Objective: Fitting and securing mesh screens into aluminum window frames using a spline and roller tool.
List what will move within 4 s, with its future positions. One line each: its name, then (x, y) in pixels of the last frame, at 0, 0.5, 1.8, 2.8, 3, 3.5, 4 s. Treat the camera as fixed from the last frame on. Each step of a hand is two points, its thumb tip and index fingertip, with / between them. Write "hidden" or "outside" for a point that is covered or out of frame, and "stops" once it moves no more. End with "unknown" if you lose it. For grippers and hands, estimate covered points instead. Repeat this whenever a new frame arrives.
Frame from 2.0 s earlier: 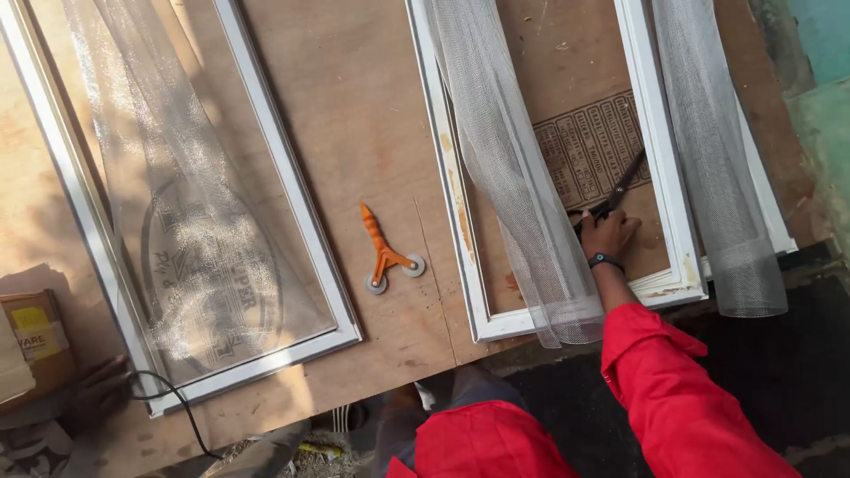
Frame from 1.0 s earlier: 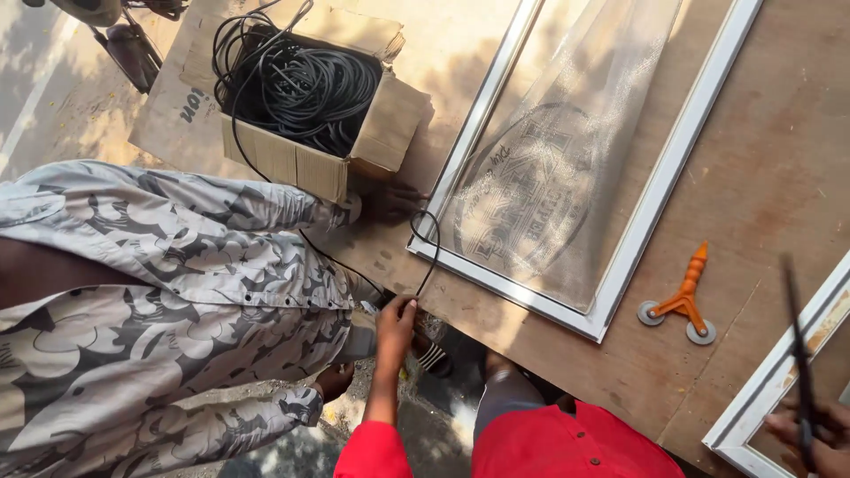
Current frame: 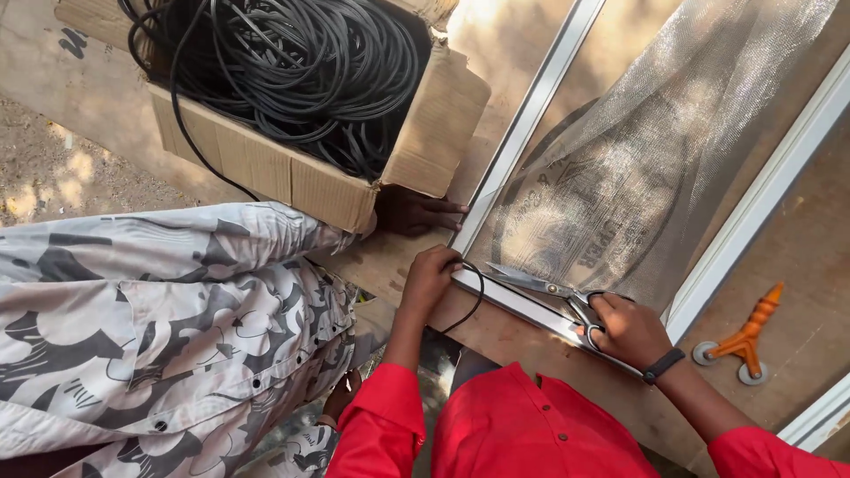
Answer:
black scissors: (560, 292) (542, 285) (530, 277) (848, 328) outside stops
orange spline roller: (748, 336) (748, 336) (748, 336) (748, 336) (748, 336) (751, 334) (562, 264)
black rubber spline cord: (478, 285) (471, 276) (468, 248) (306, 221) (262, 196) (264, 198) (245, 186)
left hand: (459, 264)/(458, 257) (456, 248)/(456, 242) (458, 233)/(452, 224) (411, 247)/(419, 235) (434, 241)/(429, 237) (468, 249)/(452, 241) (454, 246)/(446, 250)
right hand: (584, 326)/(594, 301) (570, 321)/(576, 305) (548, 316)/(565, 297) (787, 348)/(795, 373) (813, 303)/(825, 315) (735, 331)/(759, 354) (533, 289)/(532, 276)

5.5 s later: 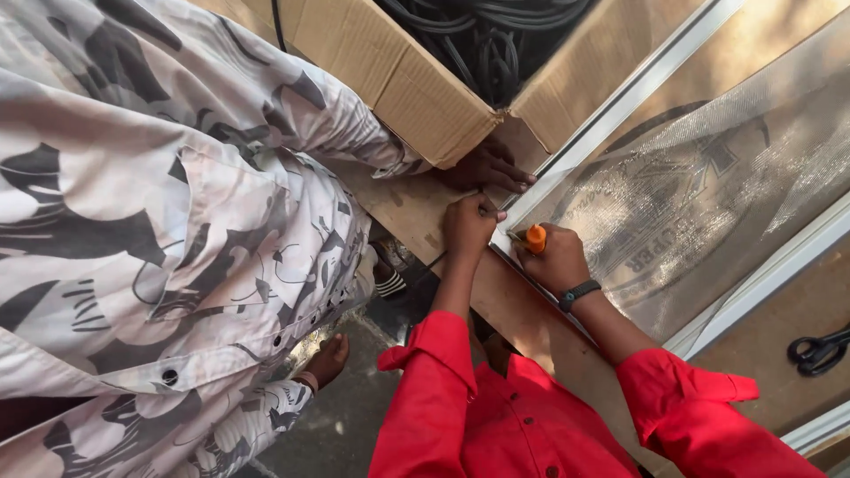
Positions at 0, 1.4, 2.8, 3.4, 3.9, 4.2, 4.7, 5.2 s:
orange spline roller: (533, 238) outside (789, 418) (803, 400) (801, 394) (799, 395) (794, 389) (825, 352)
black rubber spline cord: (279, 29) (259, 29) hidden hidden hidden hidden (498, 178) (498, 178)
wire mesh sheet: (704, 186) (704, 186) (614, 203) (608, 200) (606, 203) (610, 206) (599, 213) (591, 223)
left hand: (505, 211)/(491, 211) (347, 314)/(364, 310) (663, 364)/(659, 364) (664, 364)/(661, 367) (658, 369)/(655, 370) (665, 350)/(659, 346) (671, 350)/(669, 350) (670, 353)/(667, 352)
right hand: (517, 247)/(527, 238) outside (644, 396)/(645, 393) (653, 386)/(660, 386) (647, 385)/(646, 389) (649, 386)/(654, 387) (650, 380)/(658, 381) (671, 363)/(683, 364)

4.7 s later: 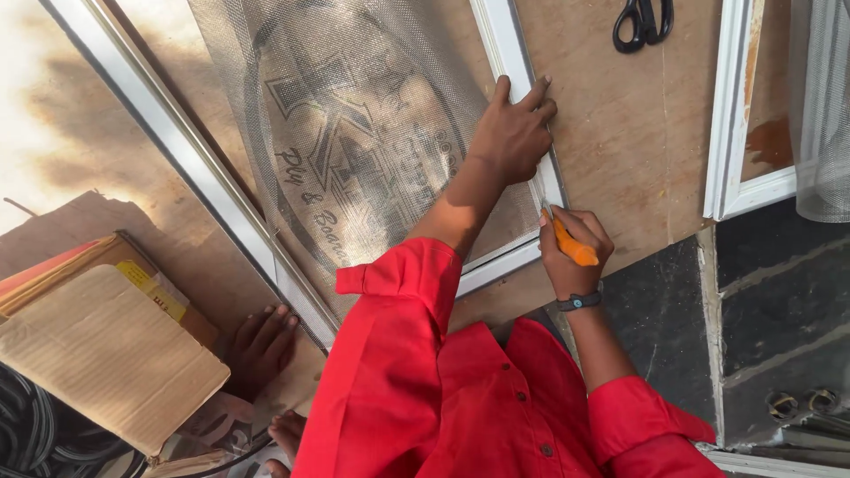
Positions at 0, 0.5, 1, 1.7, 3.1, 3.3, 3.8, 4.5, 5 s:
orange spline roller: (570, 244) (561, 222) (560, 203) (564, 224) (574, 222) (570, 222) (565, 190) (550, 160) (567, 204)
wire mesh sheet: (352, 126) (362, 136) (363, 137) (357, 135) (383, 131) (383, 122) (388, 121) (394, 120) (371, 115)
left hand: (530, 155)/(532, 151) (534, 157)/(534, 152) (540, 145)/(535, 143) (525, 150)/(520, 150) (543, 127)/(538, 133) (538, 130)/(529, 127) (533, 90)/(525, 94) (545, 84)/(539, 91) (531, 61)/(525, 64)
right hand: (543, 218)/(550, 207) (534, 194)/(542, 181) (537, 202)/(549, 200) (541, 202)/(548, 191) (551, 232)/(562, 231) (546, 213)/(557, 209) (535, 169)/(542, 159) (521, 143)/(527, 129) (552, 214)/(565, 218)

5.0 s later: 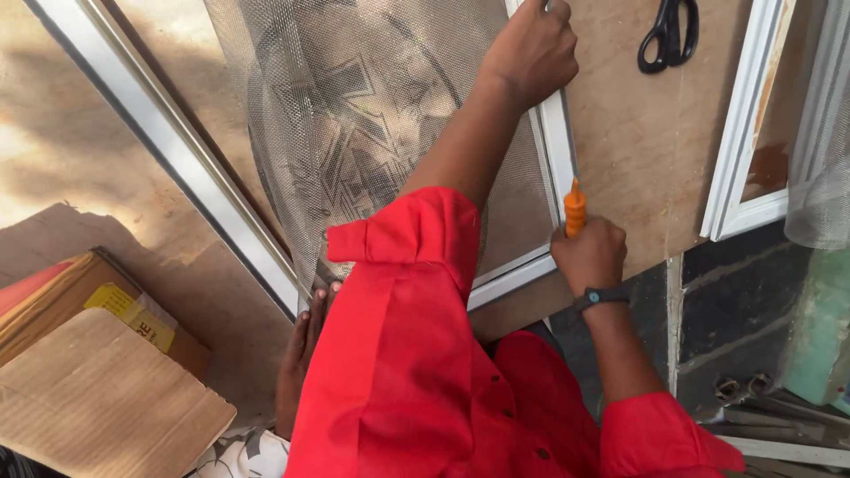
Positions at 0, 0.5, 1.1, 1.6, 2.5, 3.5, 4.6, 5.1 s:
orange spline roller: (574, 211) (561, 206) (554, 167) (563, 146) (574, 80) (554, 178) hidden hidden
black rubber spline cord: outside outside outside outside outside outside (451, 477) outside
wire mesh sheet: (365, 106) (363, 102) (346, 82) (360, 80) (339, 94) (378, 232) stops
left hand: (546, 61)/(538, 63) (516, 67)/(513, 67) (506, 59)/(522, 43) (528, 47)/(529, 48) (541, 24)/(533, 31) (336, 378)/(338, 362) (180, 423)/(139, 447) outside
right hand: (558, 221)/(571, 225) (543, 193)/(555, 192) (522, 127)/(536, 128) (529, 110)/(542, 110) (524, 96)/(543, 96) (526, 196)/(531, 192) unknown

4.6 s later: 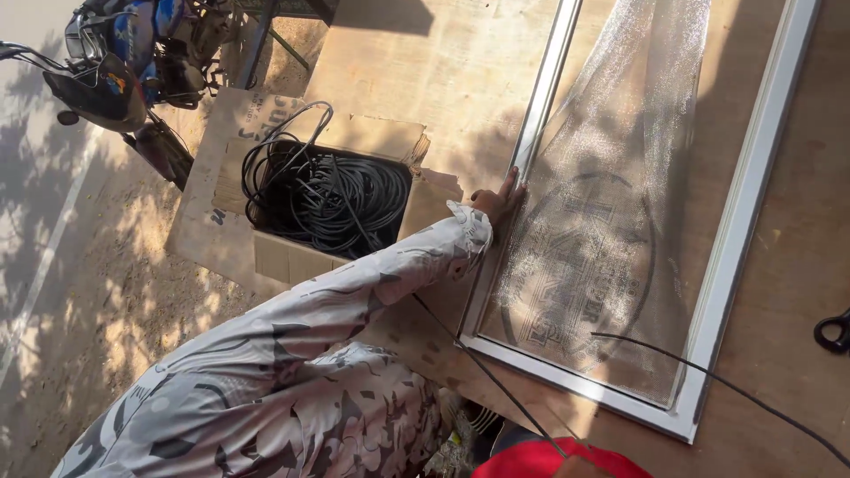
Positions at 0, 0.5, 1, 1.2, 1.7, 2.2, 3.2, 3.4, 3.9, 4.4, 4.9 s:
orange spline roller: hidden hidden outside outside (566, 400) outside (724, 468) (703, 437) (690, 414) (703, 421) (694, 433)
black rubber spline cord: (531, 418) (578, 323) (687, 345) (648, 370) (680, 243) (660, 228) (640, 212) (634, 217) (620, 239) (621, 260) (619, 272)
left hand: (539, 196)/(518, 195) (559, 321)/(513, 319) (698, 404)/(654, 352) outside (795, 108)/(783, 130) unknown

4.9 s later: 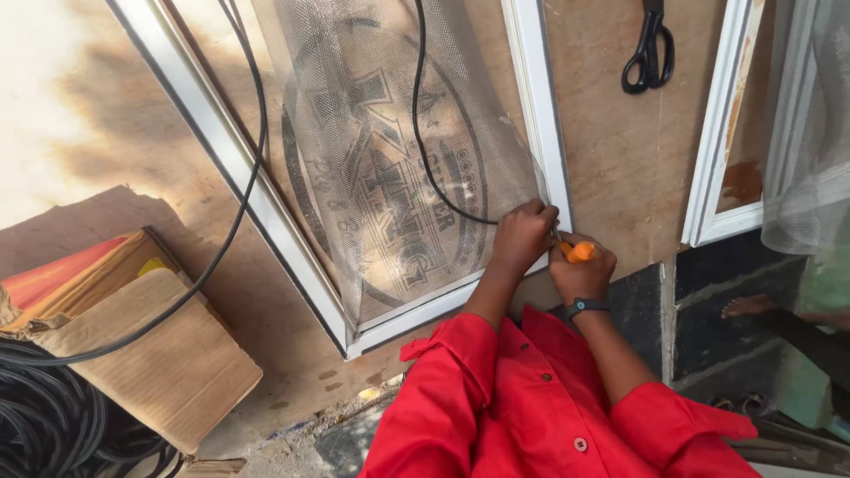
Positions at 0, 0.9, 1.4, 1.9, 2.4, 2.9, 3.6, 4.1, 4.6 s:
orange spline roller: (575, 251) (588, 252) (596, 242) (599, 231) (604, 239) (618, 242) (596, 239) (602, 177) (615, 193)
black rubber spline cord: (420, 143) (412, 142) (415, 130) (417, 135) (410, 132) (436, 114) (432, 106) (445, 99) (442, 97)
wire mesh sheet: (396, 146) (396, 146) (396, 146) (396, 146) (396, 146) (396, 146) (396, 146) (396, 146) (416, 114)
left hand: (557, 223)/(550, 219) (548, 205)/(549, 204) (559, 189)/(558, 186) (561, 185)/(558, 184) (566, 184)/(563, 184) (557, 166)/(554, 168) (556, 155)/(554, 158) (571, 154)/(566, 159) (539, 130)/(532, 130)
right hand: (560, 243)/(562, 233) (575, 242)/(578, 232) (578, 229)/(580, 215) (576, 220)/(580, 207) (587, 223)/(589, 212) (593, 219)/(596, 204) (577, 212)/(579, 200) (577, 190)/(580, 184) (581, 187)/(587, 177)

